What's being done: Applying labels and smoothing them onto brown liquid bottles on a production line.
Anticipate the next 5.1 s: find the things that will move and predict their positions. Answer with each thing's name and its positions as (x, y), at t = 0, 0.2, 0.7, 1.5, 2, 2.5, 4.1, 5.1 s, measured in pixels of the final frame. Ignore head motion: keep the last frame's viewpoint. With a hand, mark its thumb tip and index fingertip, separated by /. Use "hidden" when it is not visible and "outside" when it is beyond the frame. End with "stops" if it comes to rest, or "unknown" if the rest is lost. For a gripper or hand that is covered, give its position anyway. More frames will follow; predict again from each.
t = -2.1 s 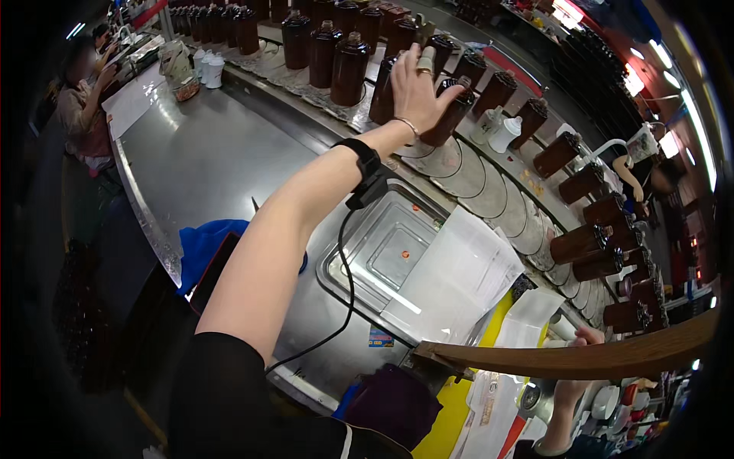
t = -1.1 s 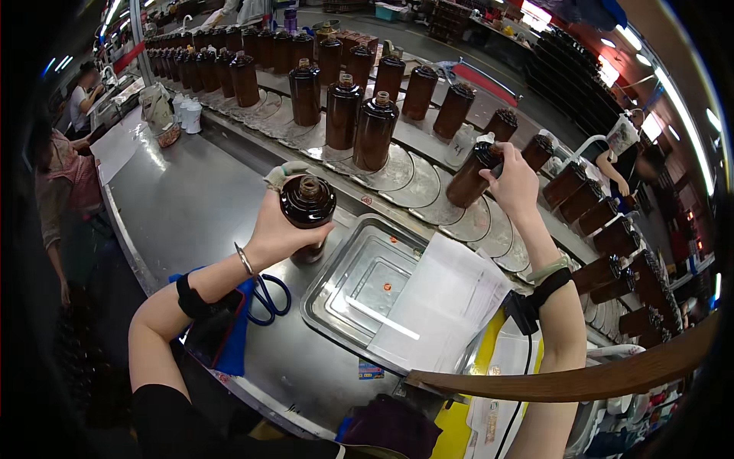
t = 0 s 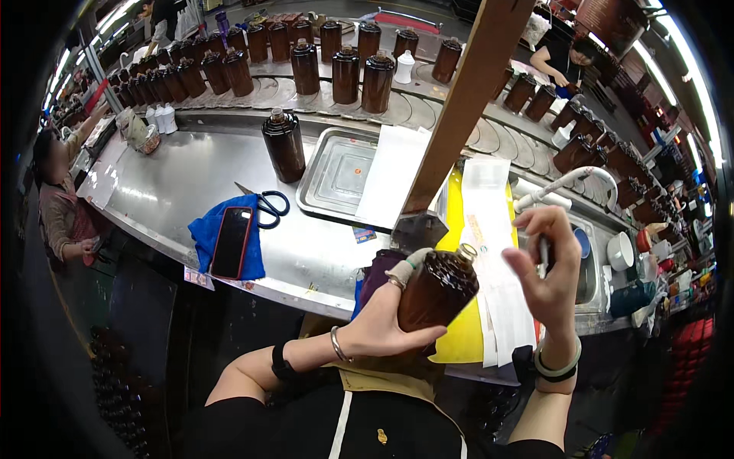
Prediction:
brown glass bottle: (438, 290) (416, 299) (416, 286) (422, 286) (424, 282) (425, 285) (422, 278) (405, 272)
white paper sheet: (392, 174) (392, 174) (392, 174) (392, 174) (392, 174) (400, 180) (395, 178) (595, 375)
left hand: (442, 331)/(425, 248) (426, 291)/(415, 271) (424, 272)/(417, 264) (428, 310)/(398, 253) (430, 312)/(403, 253) (430, 313)/(402, 255) (429, 305)/(403, 248) (410, 293)/(398, 255)
right hand: (499, 248)/(526, 239) (438, 299)/(448, 265) (433, 277)/(444, 251) (402, 147)/(398, 129) (406, 146)/(396, 130) (407, 140)/(399, 131) (418, 165)/(419, 154) (584, 394)/(590, 391)

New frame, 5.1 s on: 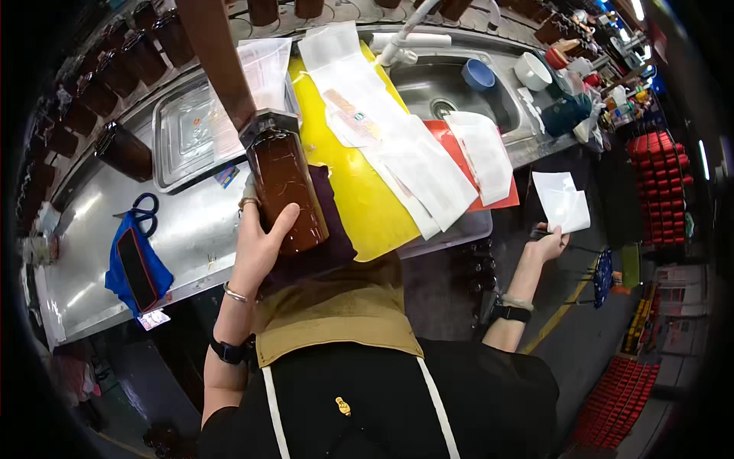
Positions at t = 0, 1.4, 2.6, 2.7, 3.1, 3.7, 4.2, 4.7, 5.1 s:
dark green scraper card: hidden hidden hidden hidden hidden hidden hidden (393, 128) (361, 154)
narrow white paper sheet: (482, 155) (514, 135) (430, 182) (424, 173) stops
clear label with gold text: hidden hidden (199, 132) (199, 132) (199, 132) (199, 132) (227, 107) (325, 119) (280, 124)
left hand: (293, 208)/(266, 176) (283, 204)/(267, 176) (292, 208)/(273, 186) (292, 208)/(272, 185) (297, 212)/(272, 180) (308, 213)/(264, 173) (324, 243)/(256, 180) (293, 228)/(254, 184) (317, 246)/(258, 190)
right hand: (559, 224)/(564, 219) (555, 154)/(558, 153) (395, 133)/(403, 126) (379, 145)/(385, 135) (451, 110)/(451, 102) (243, 124)/(245, 121) (230, 99)/(243, 100) (350, 97)/(350, 111) (332, 106)/(326, 120)

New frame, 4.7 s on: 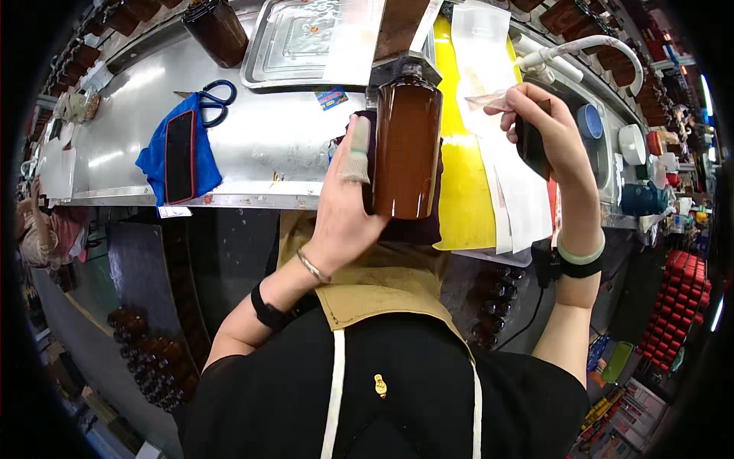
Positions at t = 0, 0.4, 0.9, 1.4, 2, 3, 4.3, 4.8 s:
dark green scraper card: (533, 143) (521, 162) (469, 196) (454, 118) (454, 139) stops
clear label with gold text: (486, 101) (482, 91) (408, 153) (405, 150) stops
left hand: (389, 187)/(373, 125) (402, 215)/(367, 131) (413, 174)/(376, 117) (410, 184)/(378, 116) (417, 197)/(362, 123) (415, 219)/(364, 132) (417, 212)/(368, 136) (418, 224)/(367, 134)
right hand: (509, 91)/(500, 103) (518, 100)/(502, 108) (433, 193)/(438, 184) (410, 102)/(436, 108) (411, 100)/(437, 110) (410, 107)/(433, 113) (410, 105)/(435, 115) (416, 104)/(436, 110)

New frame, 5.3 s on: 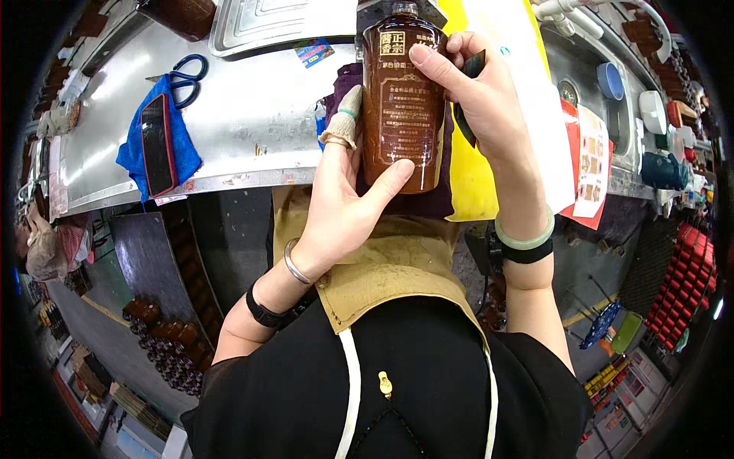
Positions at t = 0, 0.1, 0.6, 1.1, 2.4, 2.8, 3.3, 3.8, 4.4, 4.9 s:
dark green scraper card: (467, 98) (466, 98) (467, 99) (468, 100) (426, 125) (436, 135) (411, 208) (473, 115) (396, 81) (435, 16)
clear label with gold text: (407, 101) (407, 102) (409, 101) (410, 102) (413, 90) (429, 94) (425, 103) (407, 104) (412, 120) (406, 102)
right hand: (410, 55)/(435, 56) (410, 54)/(436, 55) (411, 54)/(438, 59) (417, 52)/(442, 60) (437, 180)/(415, 167) (447, 180)/(426, 164) (431, 238)/(411, 230) (475, 110)/(486, 90) (395, 81)/(404, 60) (443, 24)/(441, 5)

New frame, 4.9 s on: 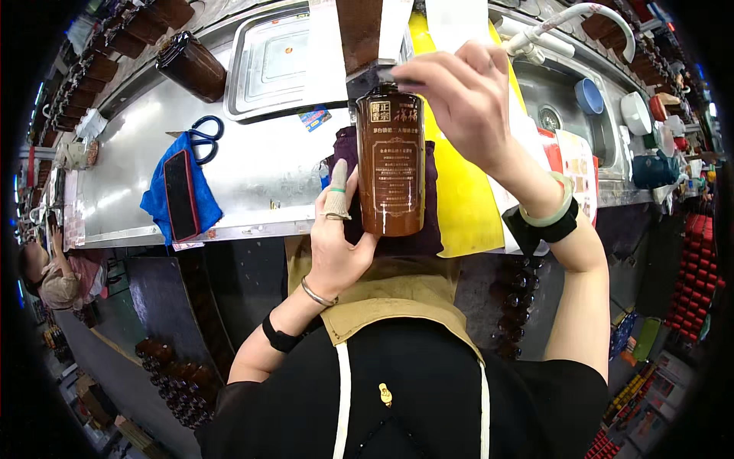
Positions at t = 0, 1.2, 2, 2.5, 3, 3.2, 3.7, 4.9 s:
dark green scraper card: (404, 83) (399, 58) (408, 91) (393, 172) (482, 122) (519, 103) hidden (499, 181)
clear label with gold text: (393, 157) (404, 158) (389, 158) (409, 150) (387, 157) (388, 156) hidden hidden
band label with round green emblem: (478, 92) (478, 92) (478, 92) (478, 92) (478, 92) (478, 92) (478, 92) (383, 205)
left hand: (368, 223)/(352, 168) (376, 222)/(351, 177) (362, 226)/(356, 179) (375, 228)/(359, 181) (367, 232)/(353, 178) (388, 217)/(374, 154) (381, 223)/(362, 169) (344, 209)/(360, 136)
right hand: (412, 89)/(407, 73) (402, 67)/(401, 53) (419, 92)/(411, 77) (419, 187)/(404, 185) (405, 279)/(379, 282) (511, 92)/(511, 75) (503, 112)/(529, 95) (417, 203)/(420, 178)

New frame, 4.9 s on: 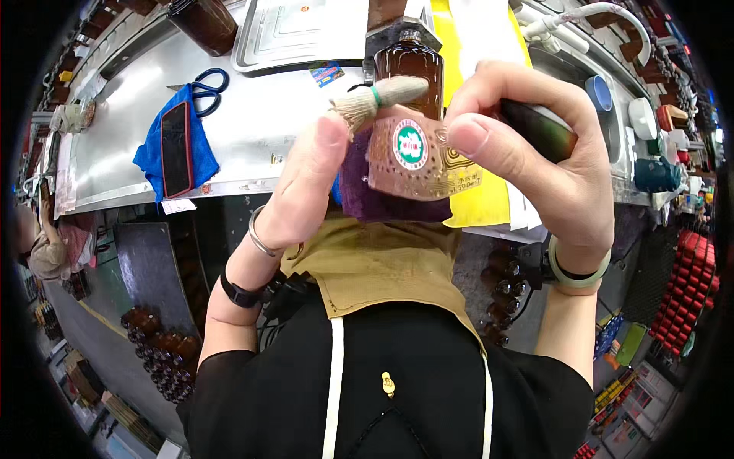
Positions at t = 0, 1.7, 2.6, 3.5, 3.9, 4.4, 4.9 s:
dark green scraper card: (537, 129) (482, 164) (480, 164) (481, 165) (480, 165) (483, 158) (449, 193)
band label with round green emblem: (411, 146) (407, 160) stops
left hand: (366, 147)/(383, 82) (373, 158)/(368, 135) (372, 158)/(368, 135) (370, 158)/(364, 137) (369, 158)/(364, 137) (372, 160)/(362, 127) (399, 216)/(367, 139)
right hand: (451, 142)/(454, 118) (443, 161)/(447, 164) (441, 161)/(446, 162) (439, 162)/(443, 163) (439, 164)/(443, 165) (442, 161)/(451, 149) (413, 192)/(447, 119)

